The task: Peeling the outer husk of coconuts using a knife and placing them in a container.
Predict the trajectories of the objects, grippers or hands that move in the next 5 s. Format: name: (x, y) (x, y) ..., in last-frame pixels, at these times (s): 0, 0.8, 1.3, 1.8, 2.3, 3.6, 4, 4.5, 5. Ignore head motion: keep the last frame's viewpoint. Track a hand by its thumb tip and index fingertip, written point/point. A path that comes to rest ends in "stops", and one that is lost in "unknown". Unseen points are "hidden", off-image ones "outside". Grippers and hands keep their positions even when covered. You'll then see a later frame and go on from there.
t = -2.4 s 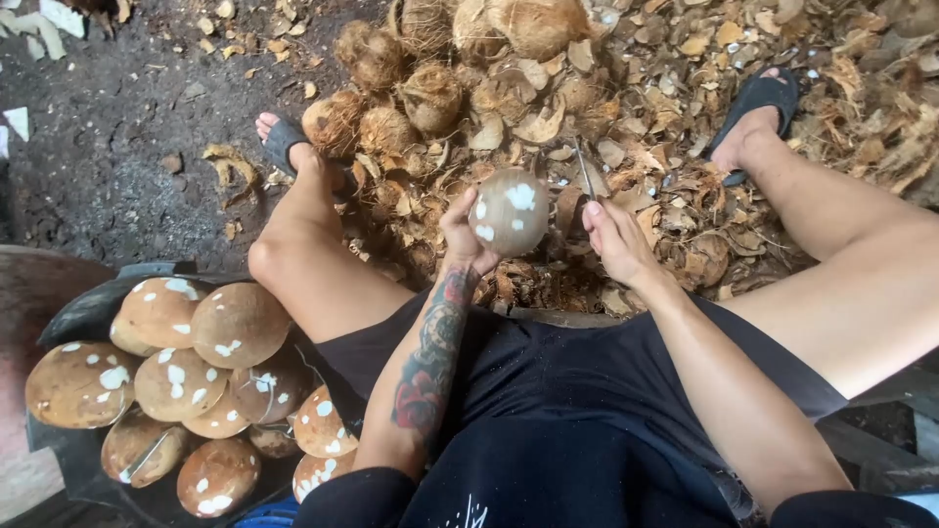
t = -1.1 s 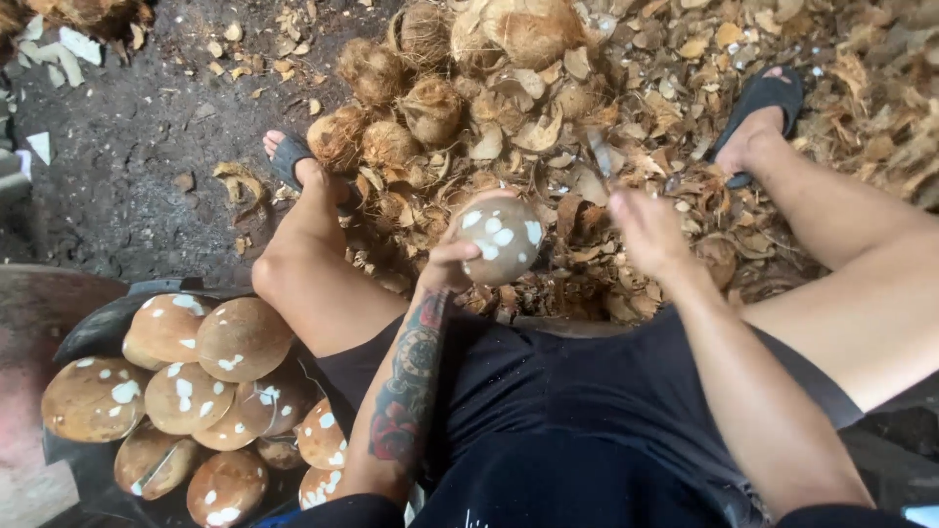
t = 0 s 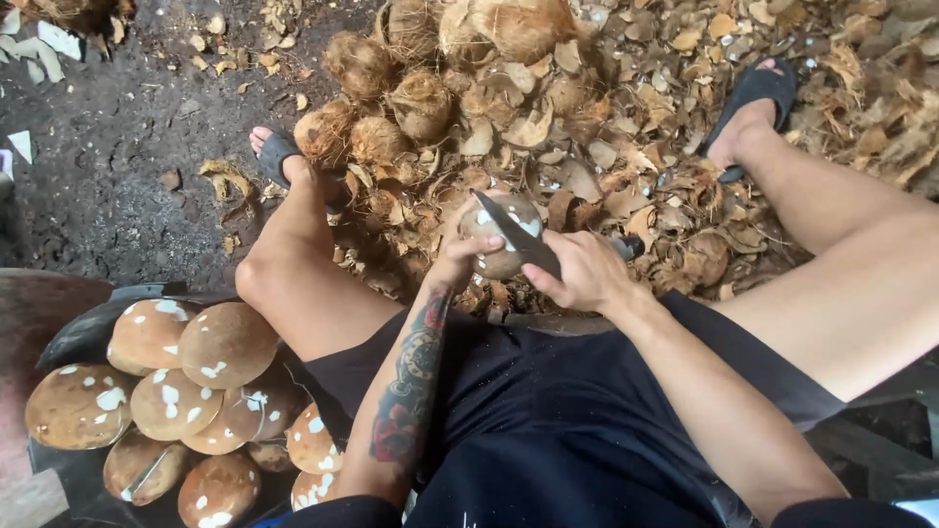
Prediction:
shelled coconut with white patches: (500, 235) (460, 219) (480, 207) (490, 215) (527, 203) outside (33, 414) (44, 390) (44, 390)
knife with dark curved blade: (525, 241) (587, 175) (607, 184) (622, 195) stops
left hand: (507, 243)/(511, 188) (424, 216)/(452, 173) (422, 191)/(451, 175) (460, 188)/(483, 178) (480, 191)/(482, 174) outside outside outside (108, 213)/(209, 165)
right hand: (521, 268)/(547, 262) (560, 186)/(577, 199) (574, 199)/(628, 198) (505, 192)/(510, 194) (551, 164)/(530, 172) (11, 491)/outside (53, 474)/outside (129, 375)/(85, 367) (475, 84)/(468, 82)

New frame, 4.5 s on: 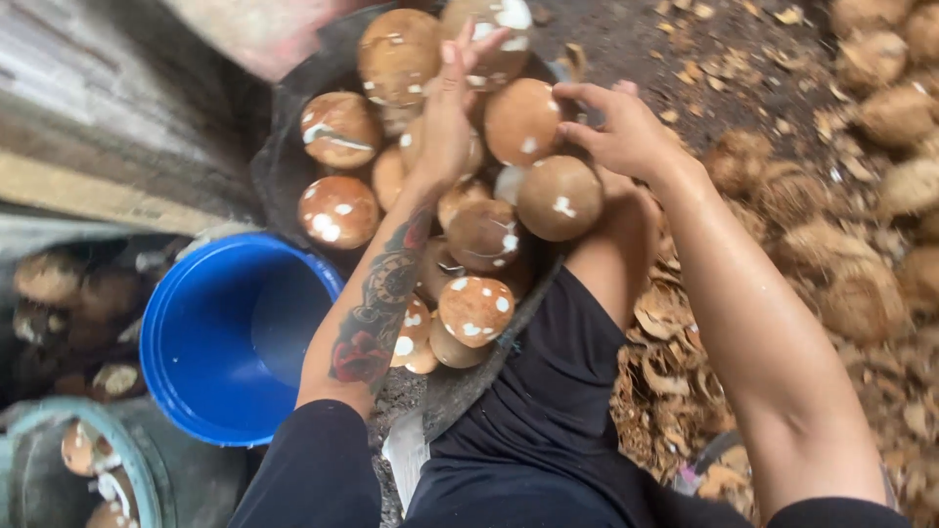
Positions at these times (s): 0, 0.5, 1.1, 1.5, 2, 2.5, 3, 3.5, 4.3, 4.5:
hairy brown coconut: (738, 237) (738, 237) (738, 237) (733, 230) (744, 257) (839, 321) (717, 355) (711, 347) (729, 351) (730, 347)
left hand: (446, 52)/(510, 35) (866, 148)/(864, 187) (826, 145)/(828, 173) (846, 130)/(844, 162) (827, 158)/(819, 183) (882, 334)/(905, 281) (768, 340)/(741, 326) (769, 337)/(752, 328) (778, 343)/(758, 322) (785, 342)/(745, 306)
right hand: (567, 135)/(561, 94) (893, 328)/(883, 319) (752, 274)/(765, 271) (717, 227)/(760, 212) (759, 260)/(766, 263) (873, 342)/(888, 383) (783, 399)/(786, 374) (755, 366)/(757, 375) (784, 368)/(784, 366) (805, 361)/(806, 357)

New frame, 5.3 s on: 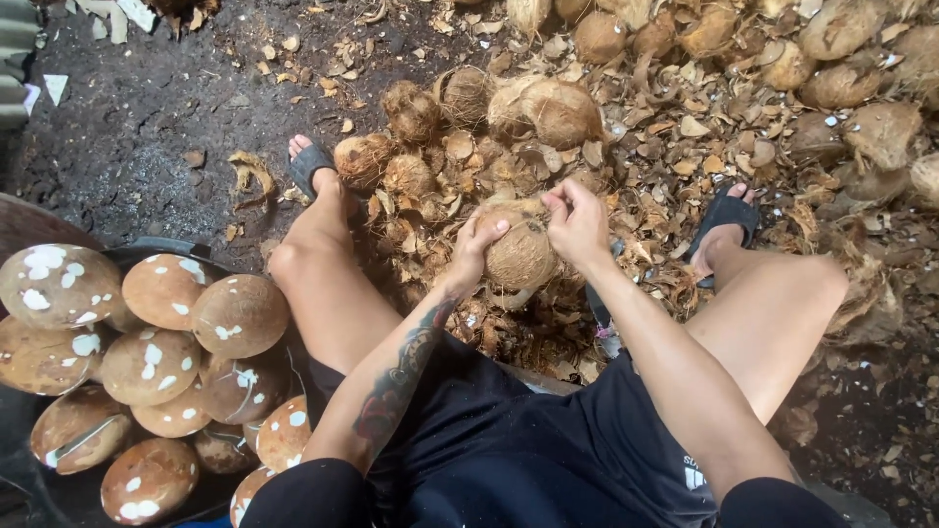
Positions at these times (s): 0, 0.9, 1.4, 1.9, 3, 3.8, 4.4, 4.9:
hairy brown coconut: (519, 251) (523, 256) (514, 264) (528, 279) (522, 268) (529, 272) (517, 260) (532, 247)
strip of coconut husk: hidden hidden hidden hidden (673, 166) (756, 213) (881, 282) hidden
left hand: (513, 226)/(509, 208) (522, 230)/(508, 220) (506, 231)/(526, 218) (525, 251)/(540, 236) (520, 243)/(535, 226) (509, 233)/(532, 239) (500, 220)/(518, 223) (524, 218)/(500, 222)
right hand: (541, 194)/(543, 202) (545, 226)/(562, 241) (531, 251)/(535, 204) (589, 193)/(570, 213) (637, 179)/(617, 188) (804, 229)/(798, 219) (855, 327)/(869, 321) (819, 219)/(820, 229)

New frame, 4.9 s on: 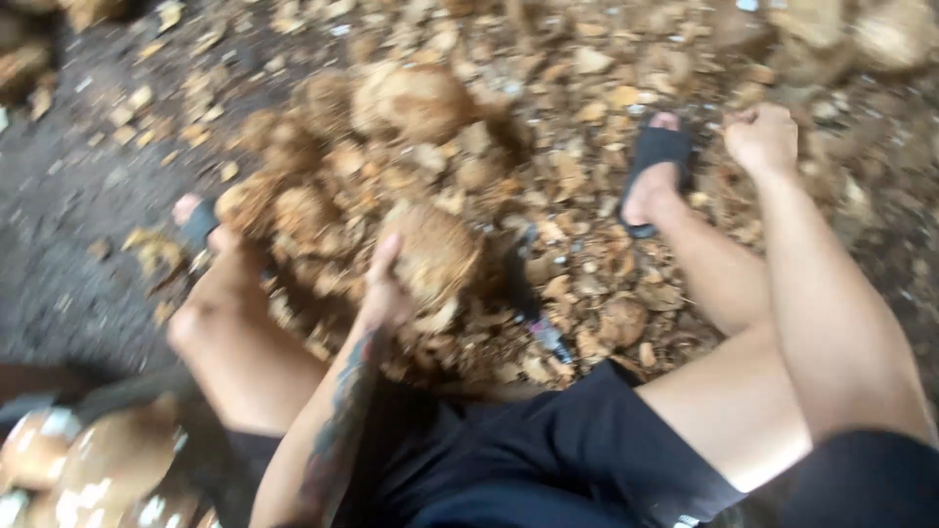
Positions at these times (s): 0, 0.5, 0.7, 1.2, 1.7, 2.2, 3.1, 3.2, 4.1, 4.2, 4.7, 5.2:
hairy brown coconut: (431, 257) (391, 252) (371, 267) (368, 279) (362, 281) (348, 274) (400, 281) (401, 291) (390, 282) (389, 284) (374, 285) (388, 290)
left hand: (399, 241)/(398, 236) (366, 248)/(358, 238) (347, 296)/(329, 259) (370, 298)/(329, 230) (404, 308)/(323, 232) (362, 295)/(311, 224) (398, 276)/(385, 234) (420, 302)/(392, 236) (400, 290)/(357, 232) (407, 296)/(358, 239) (383, 294)/(344, 230) (365, 270)/(353, 228)
right hand: (731, 119)/(737, 128) (394, 292)/(403, 235) (412, 262)/(405, 241) (394, 223)/(392, 225) (392, 206)/(386, 212) (390, 243)/(393, 216) (424, 231)/(428, 235) (432, 206)/(433, 214) (410, 208)/(420, 225) (401, 205)/(407, 225) (379, 256)/(395, 230) (387, 255)/(425, 251)

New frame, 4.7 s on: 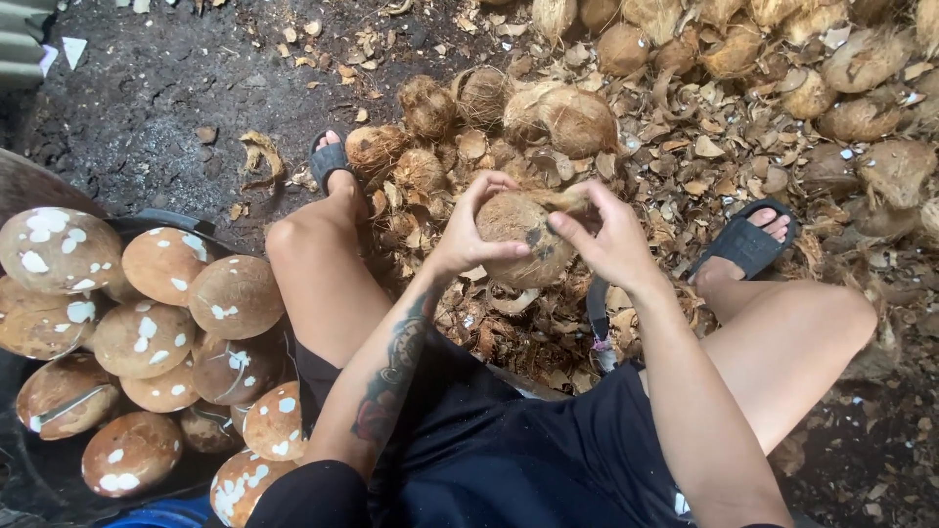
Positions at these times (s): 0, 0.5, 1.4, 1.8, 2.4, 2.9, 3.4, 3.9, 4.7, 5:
hairy brown coconut: (524, 239) (525, 251) (541, 265) (533, 279) (541, 273) (540, 263) (528, 242) (534, 240) (544, 241) (535, 233)
tuft of coconut husk fibers: hidden hidden hidden hidden (596, 258) (606, 234) (589, 203) (584, 208) (609, 172) (590, 186)
left hand: (530, 249)/(519, 184) (527, 223)/(513, 189) (517, 212)/(522, 218) (520, 215)/(527, 227) (535, 227)/(554, 222) (533, 223)/(541, 217) (503, 212)/(519, 193) (539, 230)/(539, 188) (552, 249)/(541, 195) (553, 243)/(537, 187)
right hand: (548, 215)/(561, 202) (551, 218)/(561, 234) (598, 189)/(566, 211) (578, 188)/(565, 246) (697, 190)/(640, 227) (665, 180)/(608, 218) (640, 185)/(571, 158) (556, 229)/(568, 240) (572, 198)/(577, 199) (548, 213)/(552, 202)

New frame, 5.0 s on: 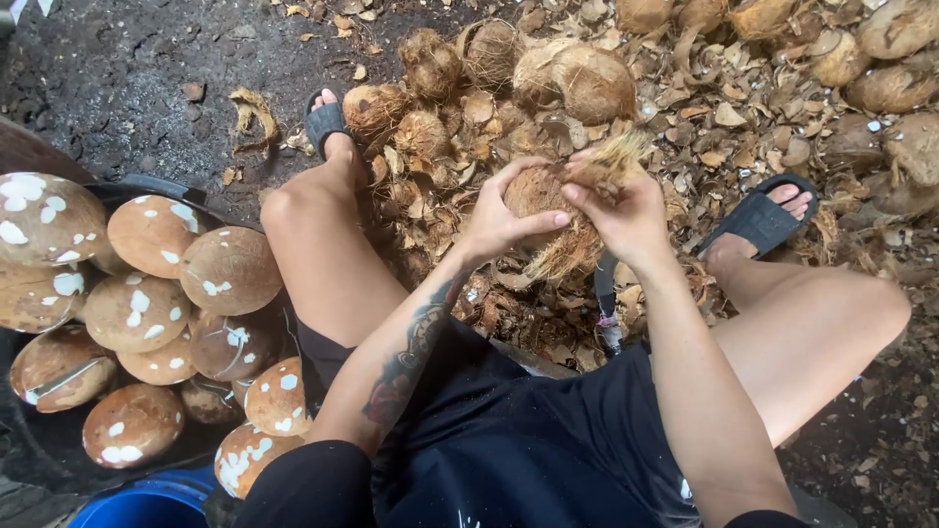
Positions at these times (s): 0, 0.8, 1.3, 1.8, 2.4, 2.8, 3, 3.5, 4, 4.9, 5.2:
tuft of coconut husk fibers: (612, 160) (628, 149) (612, 169) (595, 202) (617, 184) (643, 154) (646, 150) (621, 135) (649, 154) (650, 194) (656, 186)
left hand: (566, 221)/(551, 159) (573, 223)/(553, 158) (568, 217)/(549, 165) (567, 222)/(547, 162) (577, 236)/(561, 170) (580, 239)/(563, 170) (575, 236)/(561, 169) (551, 204)/(536, 162) (571, 222)/(547, 155) (565, 230)/(551, 160) (561, 209)/(539, 165)
right hand: (564, 189)/(568, 177) (576, 168)/(580, 162) (576, 167)/(576, 169) (557, 204)/(570, 167) (570, 169)/(574, 175) (575, 154)/(610, 153) (597, 149)/(586, 161) (565, 170)/(585, 206) (596, 155)/(593, 166) (561, 171)/(573, 178) (594, 162)/(645, 185)

